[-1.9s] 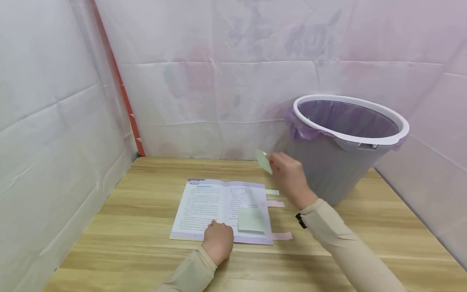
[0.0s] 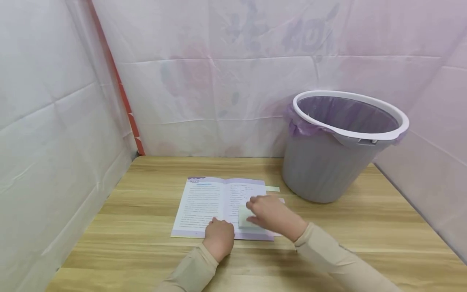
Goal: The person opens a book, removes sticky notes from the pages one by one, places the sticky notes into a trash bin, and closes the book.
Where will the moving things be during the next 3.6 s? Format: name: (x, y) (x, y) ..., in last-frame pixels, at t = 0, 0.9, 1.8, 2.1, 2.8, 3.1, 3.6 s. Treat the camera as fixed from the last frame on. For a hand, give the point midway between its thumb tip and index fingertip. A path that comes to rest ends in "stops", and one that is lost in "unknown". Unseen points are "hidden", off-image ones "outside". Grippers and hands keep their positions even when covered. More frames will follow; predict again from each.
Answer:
green square sticky note: (248, 217) (249, 206) (259, 196) (262, 192) (281, 150) (348, 109) hidden
right hand: (258, 218) (267, 208) (278, 194) (282, 190) (310, 155) (372, 117) unknown

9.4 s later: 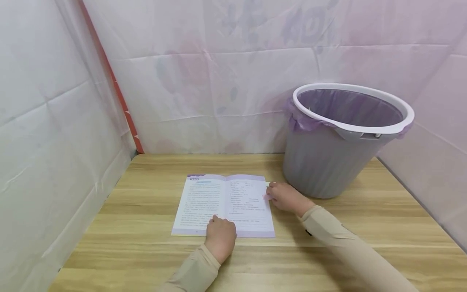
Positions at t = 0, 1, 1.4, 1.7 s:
pink sticky tab: (267, 196) (267, 194) (275, 158) (325, 103)
right hand: (280, 200) (279, 196) (290, 164) (342, 107)

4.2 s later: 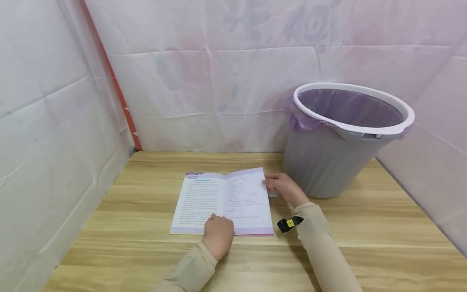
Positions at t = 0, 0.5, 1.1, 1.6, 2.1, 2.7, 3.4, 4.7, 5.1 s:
pink square sticky note: hidden hidden (245, 199) (245, 199) (245, 199) (240, 199) (240, 194) (252, 183) (257, 179)
left hand: (235, 234) (271, 239) (247, 220) (235, 223) (235, 231) stops
right hand: (271, 182) (266, 195) (265, 200) (267, 221) (257, 206) (249, 206) (257, 195) (269, 183) (275, 180)

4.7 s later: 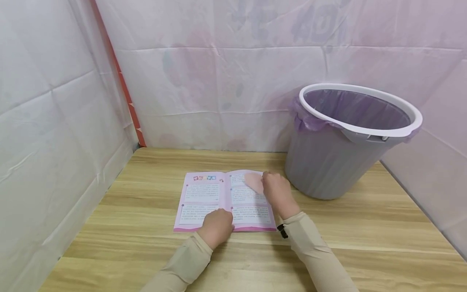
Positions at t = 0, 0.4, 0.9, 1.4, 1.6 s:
pink square sticky note: (255, 182) (259, 179) (270, 170) (347, 106) (354, 109)
right hand: (271, 182) (277, 180) (287, 168) (378, 115) (384, 111)

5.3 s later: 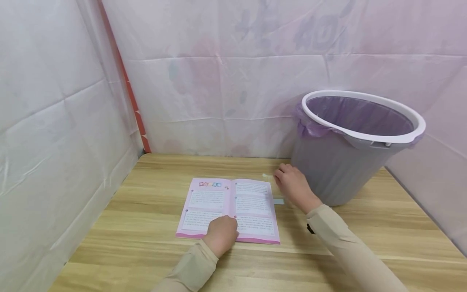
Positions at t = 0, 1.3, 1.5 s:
pale green sticky tab: (269, 176) (356, 119) hidden
right hand: (285, 179) (387, 120) (385, 122)

